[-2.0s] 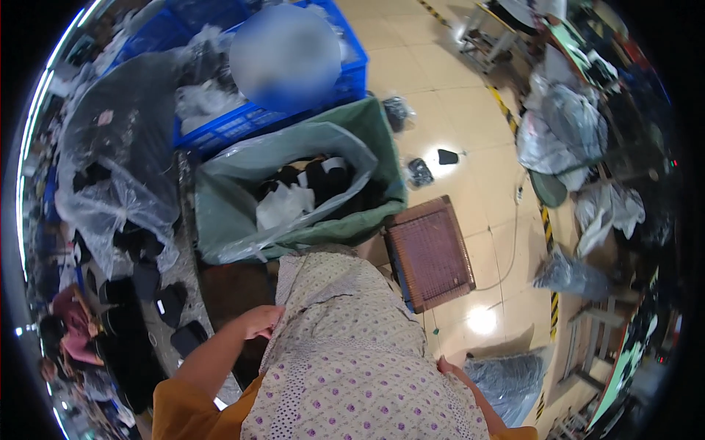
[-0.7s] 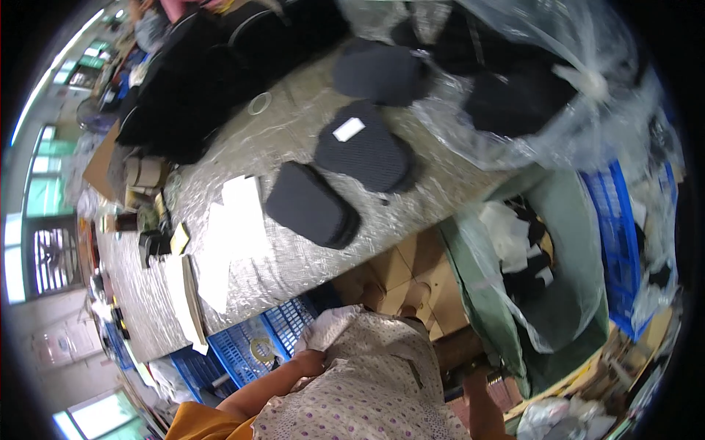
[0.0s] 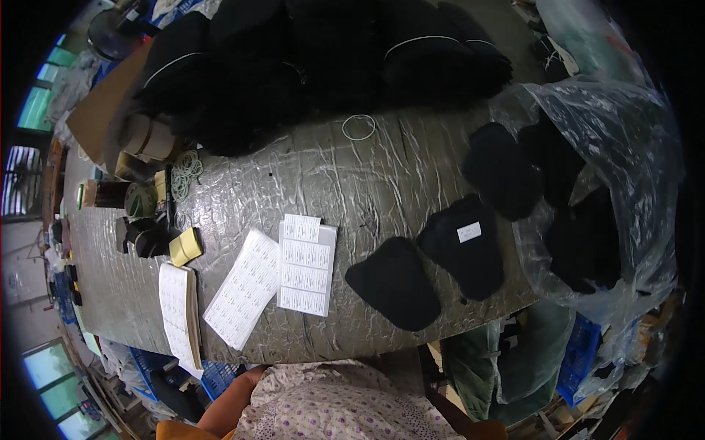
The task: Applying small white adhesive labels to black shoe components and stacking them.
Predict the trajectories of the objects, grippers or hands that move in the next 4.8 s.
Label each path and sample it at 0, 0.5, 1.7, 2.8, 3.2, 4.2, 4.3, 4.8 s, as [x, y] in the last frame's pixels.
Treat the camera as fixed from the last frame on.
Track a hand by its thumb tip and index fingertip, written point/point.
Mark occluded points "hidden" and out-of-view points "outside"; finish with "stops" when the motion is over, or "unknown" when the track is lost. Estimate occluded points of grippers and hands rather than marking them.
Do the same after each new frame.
stack of black shoe pieces: [394, 283] [394, 283] [394, 283] [394, 283] [394, 283] [394, 283] [396, 255] [380, 298]
left hand: [278, 385]/[286, 373] outside/[289, 429] [329, 356]/[324, 344] [334, 311]/[324, 288] [412, 328]/[413, 320] [348, 247]/[332, 227] [366, 239]/[349, 215] [382, 309]/[355, 252]
right hand: [434, 395]/[436, 391] [456, 357]/[456, 356] [454, 304]/[449, 304] [458, 261]/[469, 240] [458, 316]/[464, 308] [436, 285]/[447, 262] [413, 260]/[437, 235] [400, 307]/[402, 275]

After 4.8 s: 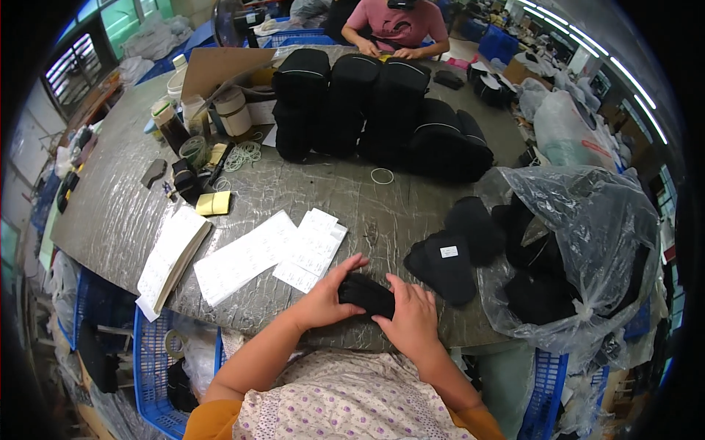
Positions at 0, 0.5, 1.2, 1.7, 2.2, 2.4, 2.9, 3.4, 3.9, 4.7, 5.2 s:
stack of black shoe pieces: [367, 295] [383, 298] stops
small sheet of white labels: [312, 250] [321, 249] [320, 260] [328, 305] [356, 341] [360, 342] [364, 341] stops
small white adhesive label: hidden hidden hidden [354, 281] [402, 292] [392, 294] [386, 295] [425, 269] [387, 294] stops
left hand: [362, 314]/[358, 254] [323, 244]/[304, 220] [315, 238]/[312, 224] [337, 274]/[334, 274] [348, 338]/[351, 330] [359, 339]/[352, 331] [361, 338]/[355, 330] [360, 340]/[362, 329] stops
right hand: [378, 317]/[389, 280] [380, 315]/[396, 289] [366, 277]/[372, 253] [361, 292]/[364, 281] [410, 292]/[412, 290] [400, 294]/[402, 295] [396, 297]/[399, 298] [427, 288]/[435, 281] [396, 296]/[397, 294] [393, 293]/[395, 291] [394, 293]/[406, 283]

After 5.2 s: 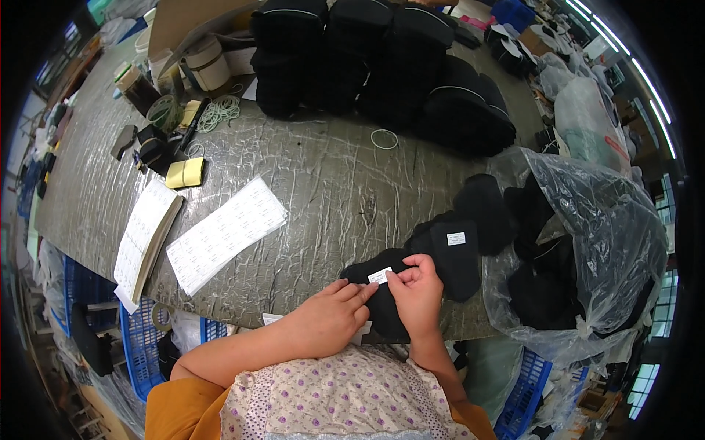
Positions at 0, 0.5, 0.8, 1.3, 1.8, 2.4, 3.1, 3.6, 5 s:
small sheet of white labels: [359, 332] [356, 334] [353, 333] [351, 331] [348, 330] [339, 330] [326, 321] [338, 322] hidden
black fabric shoe piece: [381, 295] [382, 292] [395, 287] [455, 263] [451, 257] stops
small white adhesive label: [380, 276] [380, 276] [394, 269] [456, 247] stops
small white adhesive label: hidden hidden hidden hidden hidden hidden hidden [359, 311] [374, 284]
left hand: [354, 327]/[355, 312] [347, 330]/[350, 317] [345, 330]/[343, 319] [351, 326]/[349, 316] [349, 319]/[346, 311] [339, 318]/[341, 306] [330, 300]/[329, 296] [336, 303]/[327, 302] unknown
right hand: [389, 275]/[403, 265] [400, 269]/[410, 269] [416, 262]/[423, 265] [479, 240]/[485, 236] unknown

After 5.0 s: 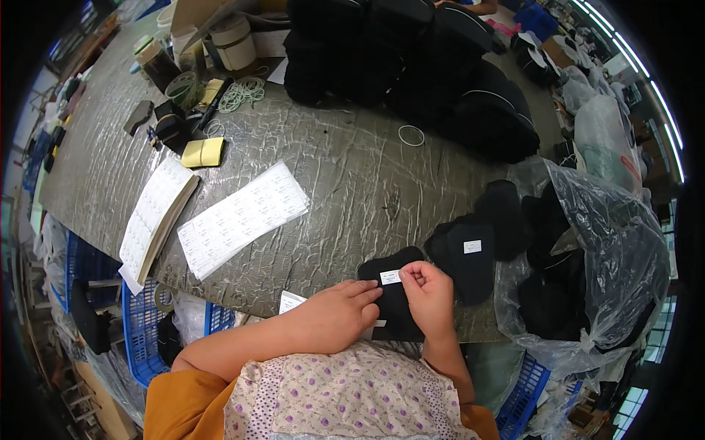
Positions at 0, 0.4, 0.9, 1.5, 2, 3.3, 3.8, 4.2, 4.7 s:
small sheet of white labels: hidden [295, 300] [294, 296] [294, 295] [358, 321] [366, 324] stops
black fabric shoe piece: [393, 294] [393, 294] [393, 294] [399, 286] [465, 270] [470, 260] stops
small white adhesive label: [390, 277] [390, 273] [391, 270] [390, 270] [461, 255] [474, 248] stops
right hand: [402, 272]/[402, 274] [401, 270]/[403, 269] [402, 268]/[419, 255] [414, 269]/[424, 262] [485, 255]/[492, 256] [401, 271]/[400, 272] [397, 270]/[397, 271] [396, 270]/[398, 269] [405, 266]/[420, 254]

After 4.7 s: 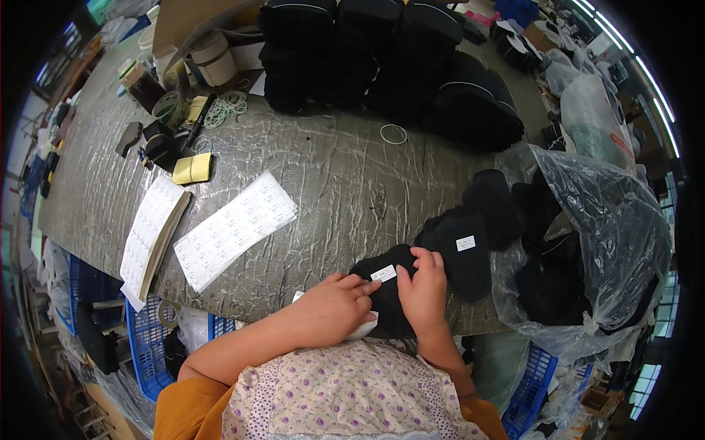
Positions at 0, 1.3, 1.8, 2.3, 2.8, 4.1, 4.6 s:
small sheet of white labels: [365, 324] [346, 305] [345, 300] [342, 323] [357, 325] stops
black fabric shoe piece: [386, 290] [462, 259] stops
small white adhesive label: [383, 274] [466, 251] stops
small white adhesive label: hidden hidden [371, 299] [416, 268] [393, 279] [382, 273] [385, 275]
left hand: [369, 320]/[358, 308] [352, 270]/[339, 283] [349, 290]/[337, 283] [343, 315]/[337, 305] [356, 328]/[348, 316] [356, 320]/[352, 310] [354, 319]/[362, 300]
right hand: [398, 267]/[412, 254] [419, 289]/[436, 259] [363, 307]/[370, 287] [410, 291]/[422, 274] [405, 276]/[407, 273] [389, 271]/[407, 255] [407, 265]/[416, 261]

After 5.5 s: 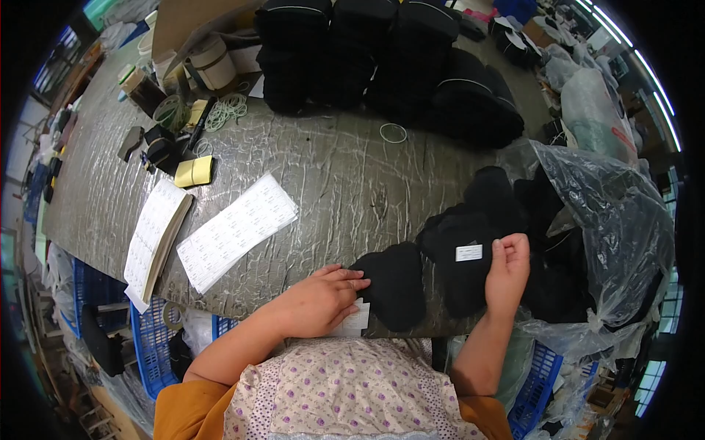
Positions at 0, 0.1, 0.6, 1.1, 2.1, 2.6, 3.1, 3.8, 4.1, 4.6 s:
small sheet of white labels: [351, 319] [349, 314] [340, 312] [344, 303] [360, 322] [361, 323] [351, 323] [348, 311] [330, 325] [341, 328]
black fabric shoe piece: [392, 285] [392, 285] [392, 285] [392, 285] [392, 285] [392, 285] [389, 288] [468, 261] stops
small white adhesive label: hidden hidden hidden [373, 296] [382, 273] [383, 271] [387, 275] [471, 251] stops
small white adhesive label: hidden hidden hidden hidden hidden hidden hidden [363, 299] [413, 252] [399, 268]
left hand: [352, 308]/[354, 295] [351, 303]/[353, 293] [341, 295]/[328, 298] [341, 293]/[328, 296] [356, 319]/[352, 310] [355, 318]/[351, 310] [345, 317]/[357, 296] [347, 288]/[334, 293] [336, 313]/[332, 307] [351, 323]/[341, 316]
right hand: [494, 241]/[496, 245] [503, 239]/[506, 241] [391, 297]/[405, 273] [387, 294]/[391, 292] [392, 269]/[397, 264] [396, 266]/[410, 251] [417, 266]/[423, 266] [372, 302]/[377, 300] [409, 280]/[420, 261] [405, 275]/[409, 273]

